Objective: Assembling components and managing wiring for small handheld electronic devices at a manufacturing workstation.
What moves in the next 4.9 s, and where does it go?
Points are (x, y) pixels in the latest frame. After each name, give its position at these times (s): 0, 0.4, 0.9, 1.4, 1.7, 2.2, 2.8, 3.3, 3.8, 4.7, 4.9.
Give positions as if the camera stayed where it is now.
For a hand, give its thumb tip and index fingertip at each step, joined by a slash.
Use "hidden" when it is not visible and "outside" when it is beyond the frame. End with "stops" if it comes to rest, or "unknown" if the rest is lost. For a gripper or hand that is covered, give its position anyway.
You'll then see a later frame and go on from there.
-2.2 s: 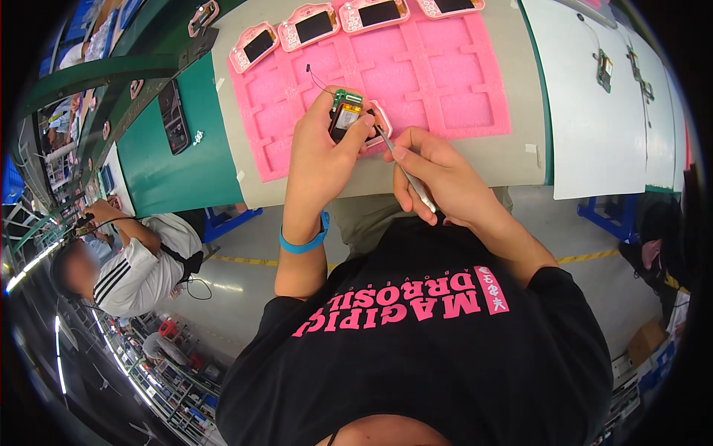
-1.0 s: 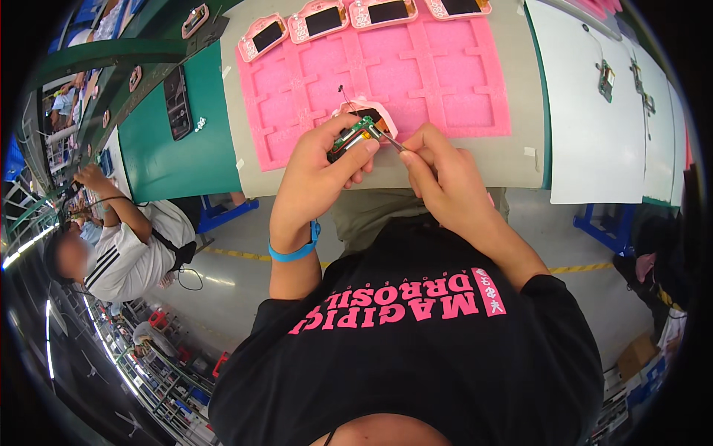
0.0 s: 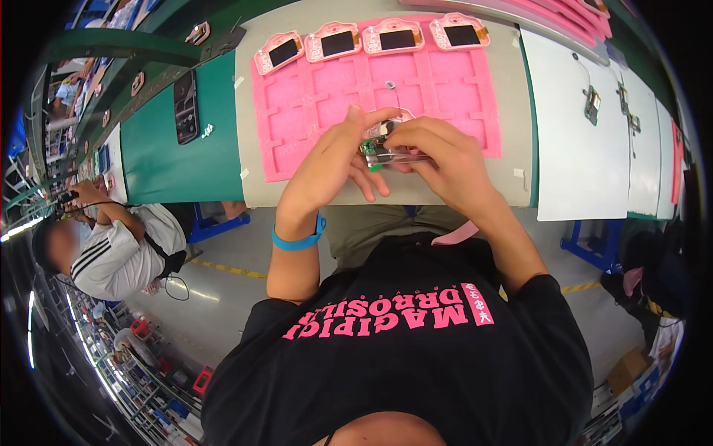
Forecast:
metal tweezers: (399, 158) (391, 157) (399, 133) (432, 119) (459, 132) (604, 110) (592, 99) (474, 193) (450, 160) (420, 184) (420, 181)
pink device shell with screen: (392, 132) (392, 132) (386, 127) (380, 121) (286, 2) outside stops
pink device shell with screen: (333, 42) (333, 42) (333, 42) (333, 42) (333, 42) (333, 37) (386, 134) (387, 134) (387, 134) (398, 137) (398, 137)
green circuit board with battery: (379, 151) (369, 147) (375, 129) (375, 119) outside outside stops
green circuit board with battery: (592, 105) (592, 105) (592, 105) (592, 105) (592, 105) (592, 105) (591, 106) (457, 209) (375, 147) (384, 118) (383, 119)
left hand: (362, 108)/(395, 122) (330, 108)/(379, 112) (367, 150)/(365, 101) (363, 148)/(347, 98) (285, 29)/(269, 5) (344, 59)/(347, 42) (395, 162)/(403, 149) (441, 220)/(446, 205) (398, 151)/(395, 163) (399, 131)/(393, 117) (398, 133)/(393, 119)
right hand: (404, 156)/(392, 138) (397, 156)/(383, 138) (406, 142)/(394, 119) (422, 134)/(423, 111) (454, 143)/(454, 126) (598, 119)/(603, 107) (584, 105)/(588, 89) (473, 190)/(484, 174) (459, 173)/(440, 169) (417, 171)/(408, 174) (415, 170)/(410, 175)

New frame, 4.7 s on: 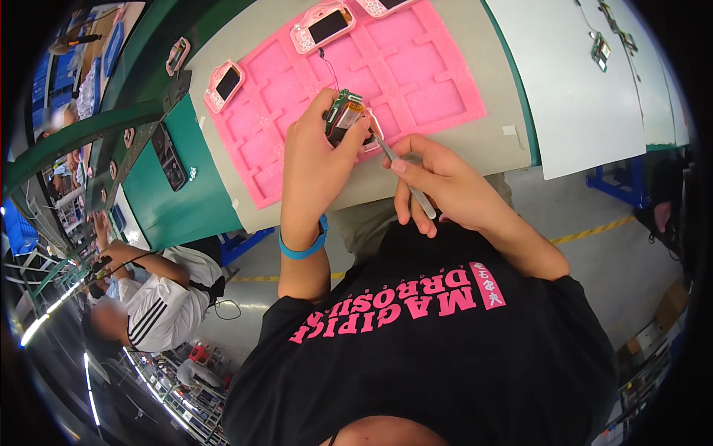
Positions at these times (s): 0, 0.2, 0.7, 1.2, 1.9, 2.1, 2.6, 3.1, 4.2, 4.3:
metal tweezers: (403, 175) (402, 172) (389, 162) (388, 165) (386, 163) (384, 160) (397, 163) (440, 141) (402, 107) (417, 103)
pink device shell with screen: (365, 132) (365, 133) (353, 139) (353, 139) (353, 139) (353, 139) (353, 139) (353, 139) (323, 146) (314, 146)
green circuit board with battery: (345, 116) (344, 119) (322, 137) (328, 138) (328, 166) (324, 166) (309, 173) (270, 180) (289, 163) (276, 165)
left hand: (365, 125)/(356, 110) (365, 127)/(356, 113) (351, 141)/(346, 125) (359, 138)/(349, 117) (353, 161)/(359, 154) (353, 161)/(357, 152) (369, 157)/(368, 148) (340, 130)/(357, 114) (347, 161)/(320, 114) (337, 159)/(307, 111)
right hand: (396, 163)/(389, 167) (393, 163)/(391, 168) (394, 171)/(398, 174) (392, 177)/(396, 179) (397, 179)/(400, 178) (397, 178)/(400, 176) (406, 179)/(409, 179) (434, 156)/(424, 137) (376, 131)/(382, 112) (388, 131)/(396, 112)

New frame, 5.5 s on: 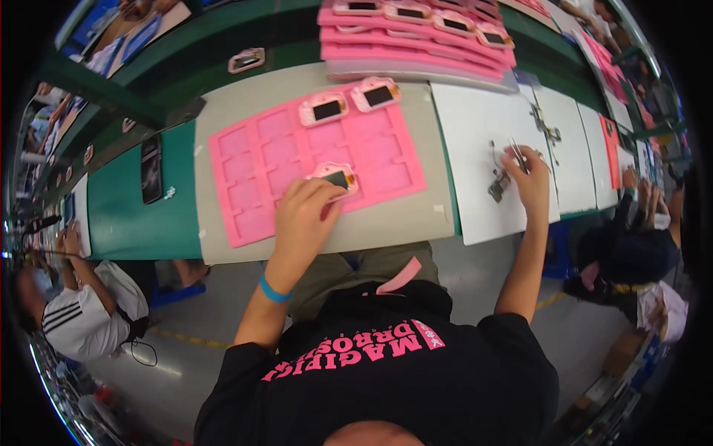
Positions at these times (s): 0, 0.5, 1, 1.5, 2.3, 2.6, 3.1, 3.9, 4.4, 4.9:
metal tweezers: (520, 157) (506, 180) (389, 232) (391, 213) (360, 217) (354, 218) (347, 207) (348, 209) (384, 208) (348, 205)
green circuit board with battery: (498, 186) (491, 188) (357, 242) (317, 182) (321, 170) (317, 172) (312, 196) (316, 194) (335, 201) (326, 199)
left hand: (333, 208)/(334, 195) (377, 264)/(385, 251) (372, 247)/(379, 239) (322, 190)/(321, 192) (333, 181)/(328, 170) (329, 183)/(324, 171) (329, 205)/(331, 197) (328, 204)/(333, 198) (339, 188)/(343, 183) (302, 202)/(299, 174)
right hand: (499, 159)/(504, 151) (489, 199)/(503, 182) (379, 248)/(371, 235) (392, 214)/(373, 216) (359, 205)/(346, 212) (351, 206)/(344, 213) (359, 215)/(352, 218) (359, 221)/(356, 222) (391, 221)/(383, 214) (347, 210)/(337, 192)

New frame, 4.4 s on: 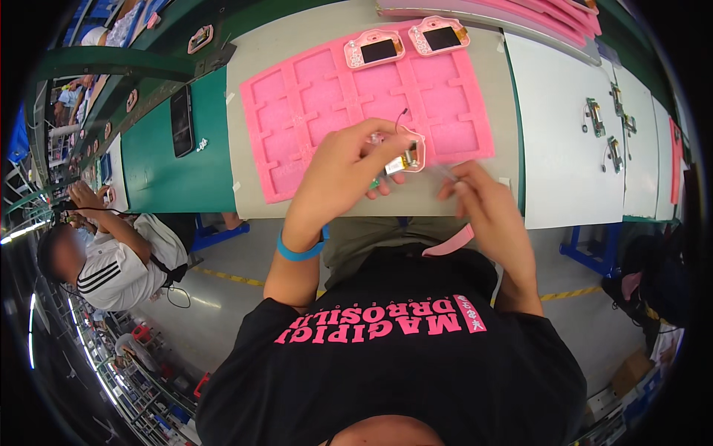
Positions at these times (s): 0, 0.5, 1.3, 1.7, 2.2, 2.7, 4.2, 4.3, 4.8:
metal tweezers: (449, 175) (408, 164) (413, 157) (450, 136) (503, 149) (603, 114) (445, 191) (436, 179) (400, 195)
pink device shell with screen: (405, 153) (405, 153) (382, 154) (379, 150) outside (217, 23) stops
pink device shell with screen: (374, 50) (374, 50) (374, 50) (374, 50) (374, 50) (379, 84) (376, 145) stops
green circuit board with battery: (393, 165) (382, 164) (370, 162) (374, 153) outside (217, 25) stops
green circuit board with battery: (595, 116) (595, 116) (595, 116) (595, 116) (595, 116) (589, 128) (363, 129) (366, 123) (358, 126)
left hand: (399, 146)/(404, 139) (354, 158)/(352, 124) (375, 171)/(373, 127) (371, 173)/(358, 121) (288, 20)/outside (379, 110)/(384, 98) (378, 132)/(372, 139) (382, 132)/(372, 131) (375, 141)/(366, 126)
right hand: (455, 191)/(447, 182) (407, 170)/(397, 149) (411, 164)/(407, 151) (418, 157)/(425, 138) (492, 146)/(494, 140) (592, 114)/(593, 111) (446, 186)/(425, 186) (438, 186)/(417, 187) (399, 181)/(384, 187)

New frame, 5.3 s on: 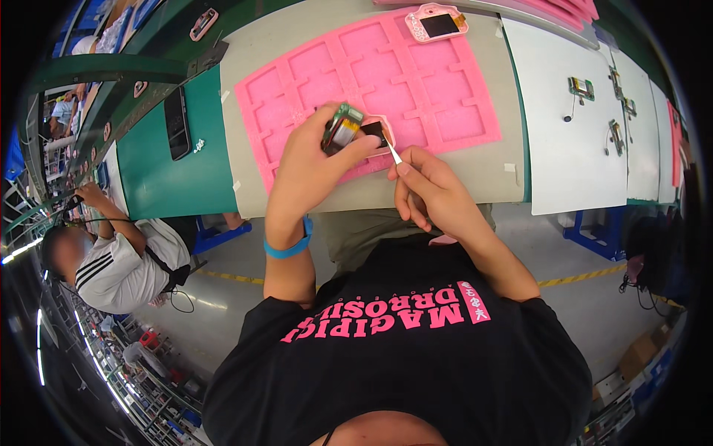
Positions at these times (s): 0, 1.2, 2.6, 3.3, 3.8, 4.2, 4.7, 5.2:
metal tweezers: (396, 156) (392, 161) (394, 149) (497, 119) (589, 95) (521, 129) (508, 148) (456, 156)
pink foam tray: (365, 95) (365, 95) (365, 95) (365, 95) (365, 95) (342, 149) (327, 140) (345, 123)
pink device shell with screen: (375, 134) (371, 139) (366, 142) outside outside stops
pink device shell with screen: (436, 23) (436, 23) (436, 23) (436, 23) (436, 37) (390, 59) (389, 128) (392, 124)
green circuit board with battery: (341, 128) (353, 153) (346, 152) outside outside stops
green circuit board with battery: (580, 88) (580, 88) (580, 88) (580, 88) (589, 97) (476, 154) (454, 172) (364, 178)
left hand: (364, 141)/(359, 129) (367, 160)/(375, 154) (374, 163)/(364, 120) (293, 16)/outside (421, 58)/(417, 54) (386, 93)/(385, 85) (380, 165)/(382, 137) (381, 179)/(386, 186)
right hand: (401, 169)/(392, 178) (401, 178)/(402, 182) (398, 145)/(378, 129) (503, 127)/(493, 114) (579, 95)/(577, 80) (501, 140)/(497, 138) (478, 164)/(477, 164) (440, 173)/(431, 152)

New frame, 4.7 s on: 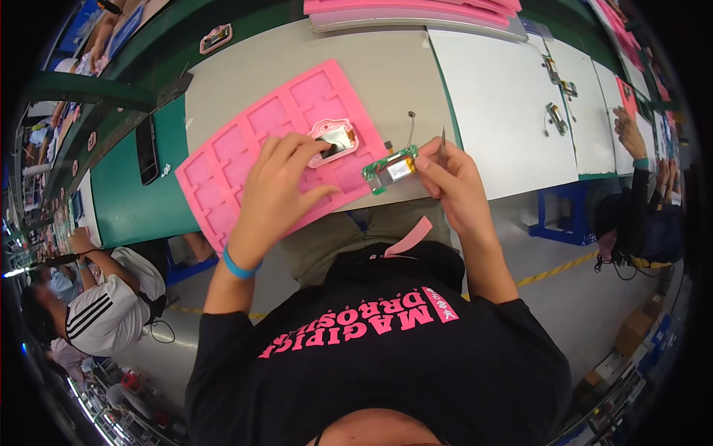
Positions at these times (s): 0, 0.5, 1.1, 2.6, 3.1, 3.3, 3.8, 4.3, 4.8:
metal tweezers: (442, 144) (397, 160) (408, 151) (380, 173) (372, 159) (374, 159) (372, 159) (415, 159) (381, 153)
pink foam tray: (281, 158) (294, 142) stops
pink device shell with screen: (333, 142) (337, 138) (351, 126) (357, 132) (356, 138) stops
green circuit board with battery: (391, 169) (313, 186) (316, 126) (347, 113) (337, 143) (338, 143) (341, 146) (355, 137) (359, 143)
left hand: (327, 174)/(326, 149) (329, 188)/(335, 195) (333, 132)/(334, 144) (360, 123)/(352, 118) (346, 152)/(353, 148) (348, 154)/(356, 150) (354, 154)/(360, 153) (363, 129)/(365, 143) (347, 143)/(347, 128)
right hand: (416, 162)/(415, 163) (384, 177)/(373, 160) (408, 167)/(393, 158) (374, 159)/(371, 169) (377, 174)/(381, 179) (379, 174)/(383, 178) (381, 176)/(386, 179) (412, 172)/(410, 169) (392, 151)/(370, 140)

